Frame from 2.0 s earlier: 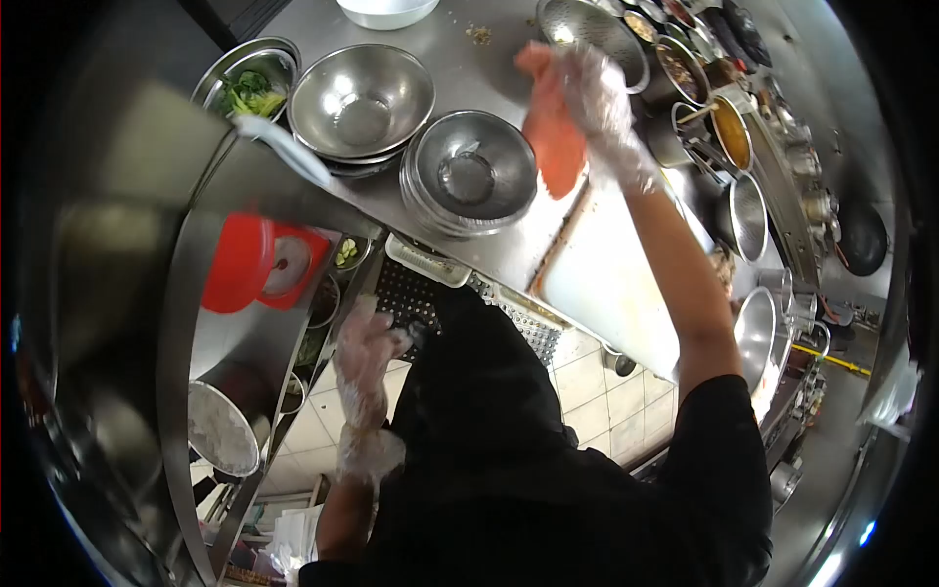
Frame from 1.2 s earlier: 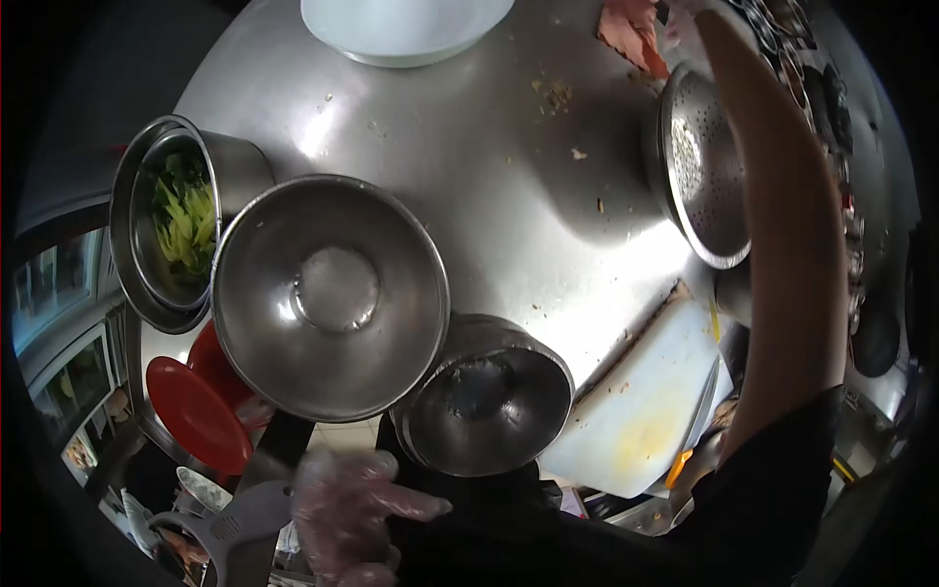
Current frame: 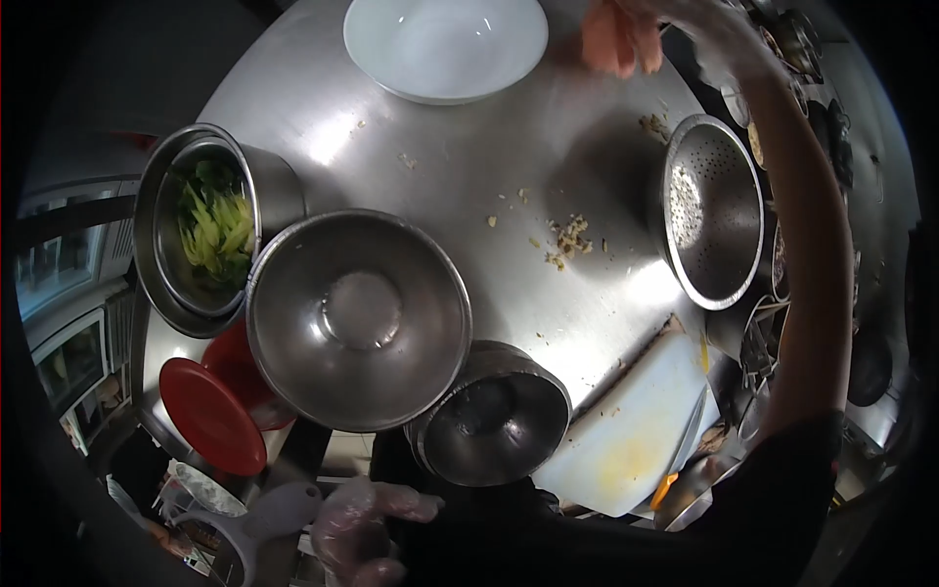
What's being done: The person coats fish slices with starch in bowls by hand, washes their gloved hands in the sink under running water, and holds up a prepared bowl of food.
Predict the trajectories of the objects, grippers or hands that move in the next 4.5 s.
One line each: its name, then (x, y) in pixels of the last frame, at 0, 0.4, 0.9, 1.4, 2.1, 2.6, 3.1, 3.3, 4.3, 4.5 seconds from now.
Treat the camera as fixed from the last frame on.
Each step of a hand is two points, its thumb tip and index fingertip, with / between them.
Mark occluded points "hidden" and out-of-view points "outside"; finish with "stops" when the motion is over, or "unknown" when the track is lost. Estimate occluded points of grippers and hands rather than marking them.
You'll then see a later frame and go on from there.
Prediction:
orange cleaning cloth: (619, 38) outside (652, 70) (636, 126) (333, 133) (563, 263) (576, 222) (609, 267) (582, 309) (582, 267)
small steel bowl: (494, 426) (494, 426) (494, 426) (494, 426) (494, 426) (494, 426) (494, 426) (494, 426) (467, 534) (429, 564)
left hand: (404, 564)/(357, 479) (410, 575)/(380, 494) (414, 574)/(384, 495) outside/(359, 525) outside/(382, 552) outside/(400, 578) (440, 500)/(460, 479) (437, 485)/(460, 471) (413, 550)/(401, 526) (387, 568)/(383, 559)
right hand: (585, 6)/outside outside (648, 60)/(639, 58) (604, 112)/(604, 118) (381, 185)/(364, 170) (564, 345)/(548, 298) (599, 329)/(587, 302) (590, 354)/(585, 327) (587, 415)/(583, 399) (595, 358)/(588, 339)

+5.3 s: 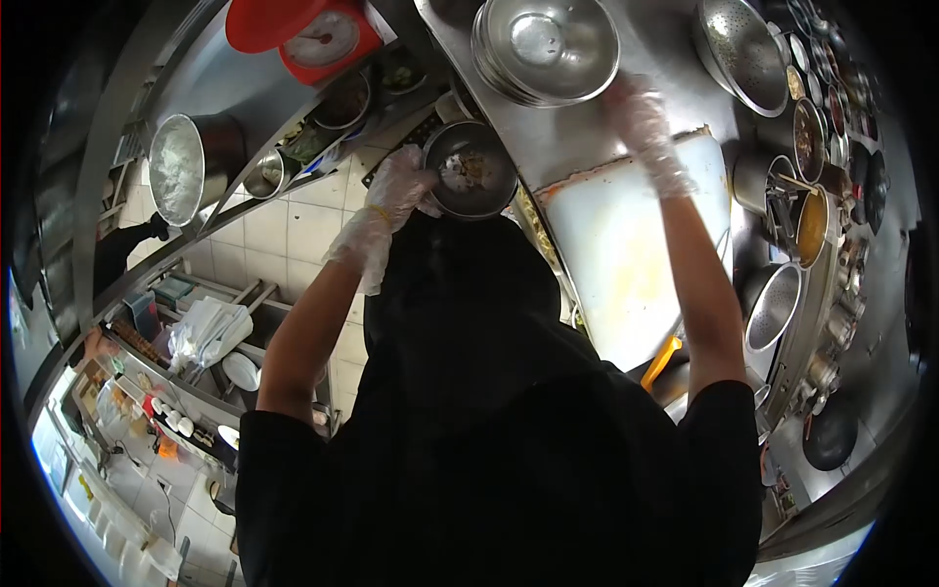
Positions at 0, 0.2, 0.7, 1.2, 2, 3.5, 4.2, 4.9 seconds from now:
orange cleaning cloth: (619, 97) (493, 176) (654, 106) stops
small steel bowl: (469, 170) (469, 187) (559, 160) (587, 140) (564, 120) stops
steel pot of white starch: (183, 169) (183, 169) (183, 169) (183, 169) (183, 169) (183, 169) (183, 169) (212, 252)
left hand: (435, 177)/(436, 171) (437, 192)/(438, 185) (513, 179)/(510, 169) (547, 155)/(545, 161) (508, 224)/(532, 207) (528, 490)/(528, 466) (182, 223)/(192, 201) (294, 242)/(289, 223)
right hand: (600, 100)/(599, 95) (500, 182)/(492, 173) (732, 168)/(735, 138) (682, 315)/(700, 291) (477, 464)/(488, 461) (658, 495)/(659, 496) (556, 500)/(597, 486) (602, 504)/(602, 496)

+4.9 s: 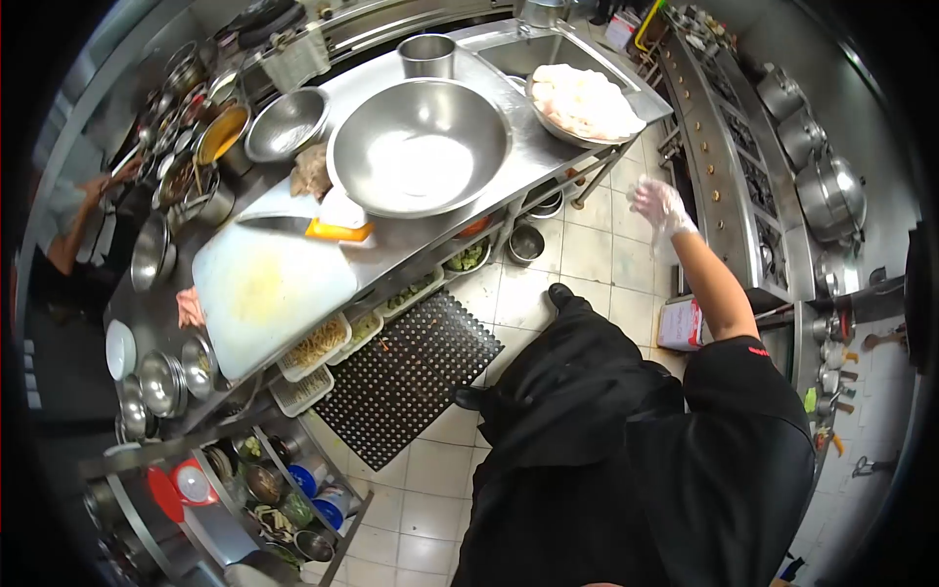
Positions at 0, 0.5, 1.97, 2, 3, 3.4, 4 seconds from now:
steel pot of white starch: (264, 572) (520, 305) (537, 124) stops
steel bowl of raw fish slices: (584, 104) (587, 106) (603, 106) stops
handful of raw fish slices: hidden hidden hidden hidden (583, 50) (548, 67) (570, 81)
left hand: (283, 529)/(283, 528) (531, 369)/(522, 369) (560, 177)/(555, 177) (565, 180)/(558, 178) (521, 191)/(509, 195) (479, 166)/(472, 166) (502, 165)/(496, 167)
right hand: (644, 179)/(638, 181) (633, 115)/(632, 114) (606, 81)/(591, 57) (601, 82)/(583, 58) (591, 48)/(578, 46) (551, 71)/(541, 65) (568, 89)/(566, 80)

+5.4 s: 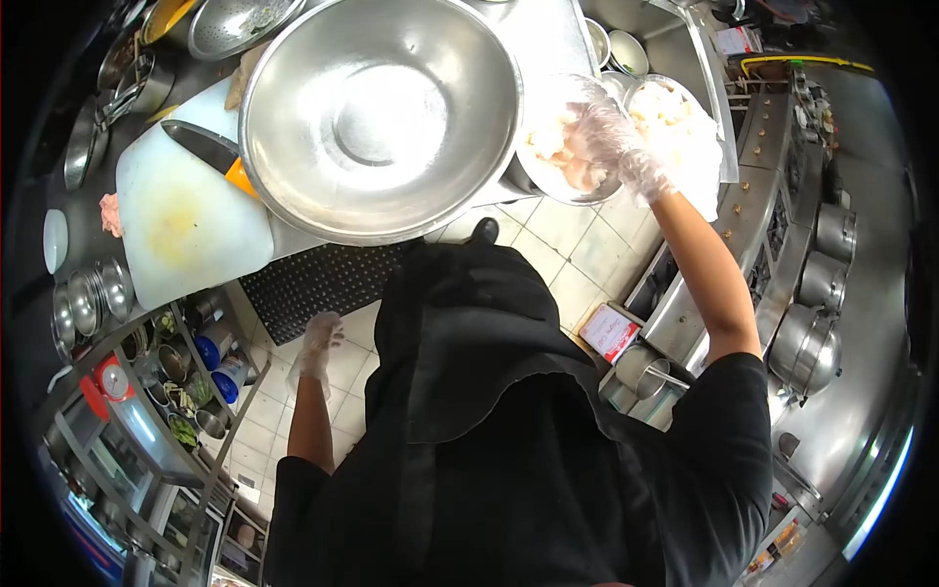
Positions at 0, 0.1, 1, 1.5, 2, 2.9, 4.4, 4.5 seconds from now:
handful of raw fish slices: (566, 151) (569, 151) (544, 134) (575, 140) (566, 143) (567, 136) (405, 53) (377, 117)
left hand: (339, 321)/(338, 319) (329, 323)/(329, 322) (381, 357)/(382, 356) (339, 323)/(340, 319) (313, 322)/(314, 318) (337, 328)/(337, 326) (302, 331)/(303, 327) (301, 329)/(303, 325)
right hand: (556, 147)/(560, 127) (572, 139)/(569, 110) (555, 132)/(550, 115) (578, 151)/(574, 111) (554, 147)/(551, 115) (564, 156)/(552, 114) (371, 85)/(381, 44) (388, 77)/(381, 27)

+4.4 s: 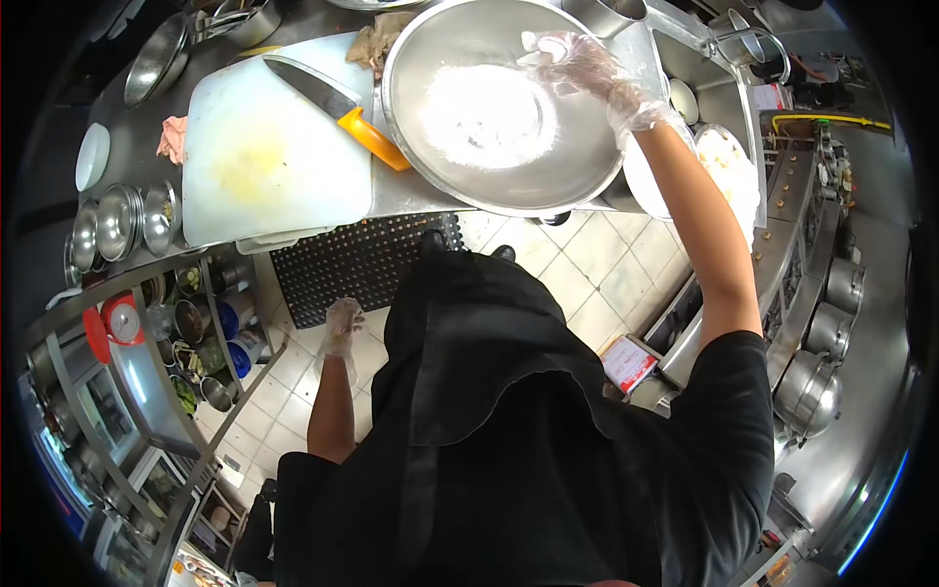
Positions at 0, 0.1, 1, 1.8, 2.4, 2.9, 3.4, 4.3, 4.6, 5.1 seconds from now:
handful of raw fish slices: (540, 62) (503, 111) stops
handful of raw fish slices: hidden hidden hidden hidden hidden (743, 202) (736, 201) (669, 173) (654, 171) (672, 163)
left hand: (358, 306)/(359, 303) (358, 304)/(359, 301) (384, 288)/(385, 286) (457, 343)/(456, 342) (443, 306)/(442, 306) (675, 252)/(670, 234) (726, 199)/(718, 180) (670, 176)/(653, 147) (642, 155)/(627, 146) (682, 172)/(672, 164)
right hand: (538, 77)/(540, 47) (550, 76)/(547, 34) (650, 161)/(643, 152) (677, 132)/(662, 104) (757, 183)/(756, 166) (739, 215)/(741, 190) (755, 205)/(754, 188) (682, 161)/(673, 147) (670, 150)/(661, 151) (679, 162)/(666, 140)

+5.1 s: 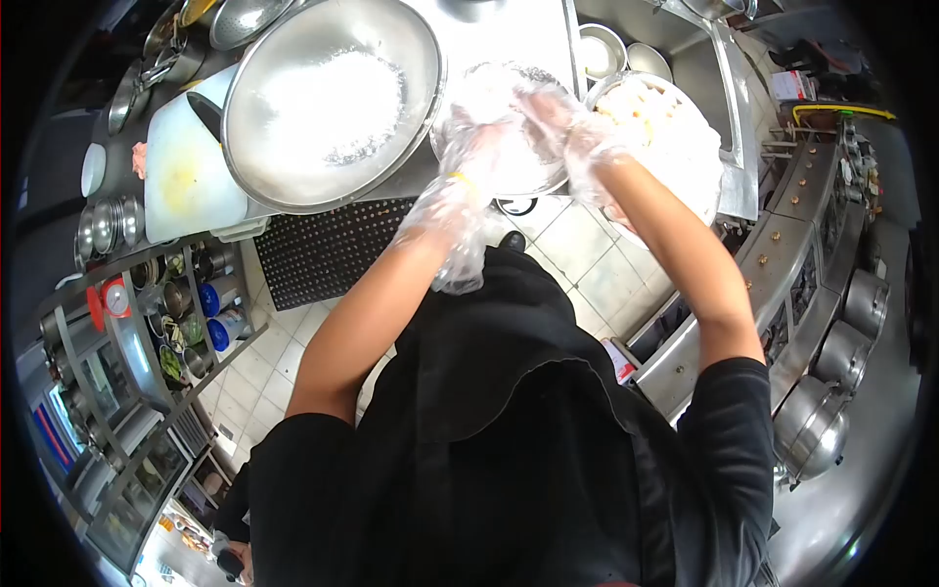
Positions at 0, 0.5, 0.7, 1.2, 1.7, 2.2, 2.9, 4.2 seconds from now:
handful of raw fish slices: (506, 117) (514, 112) (517, 114) (474, 101) (502, 120) (510, 122) (491, 115) (493, 117)
left hand: (513, 126)/(520, 120) (487, 105)/(482, 84) (495, 114)/(494, 94) (444, 132)/(438, 99) (367, 141)/(341, 112) (305, 153)/(283, 138) (304, 157)/(281, 143) (300, 158)/(278, 145)
right hand: (505, 114)/(505, 91) (530, 112)/(537, 102) (538, 110)/(535, 93) (518, 123)/(505, 106) (502, 117)/(484, 92) (504, 121)/(504, 99) (502, 109)/(494, 83) (496, 112)/(492, 80)

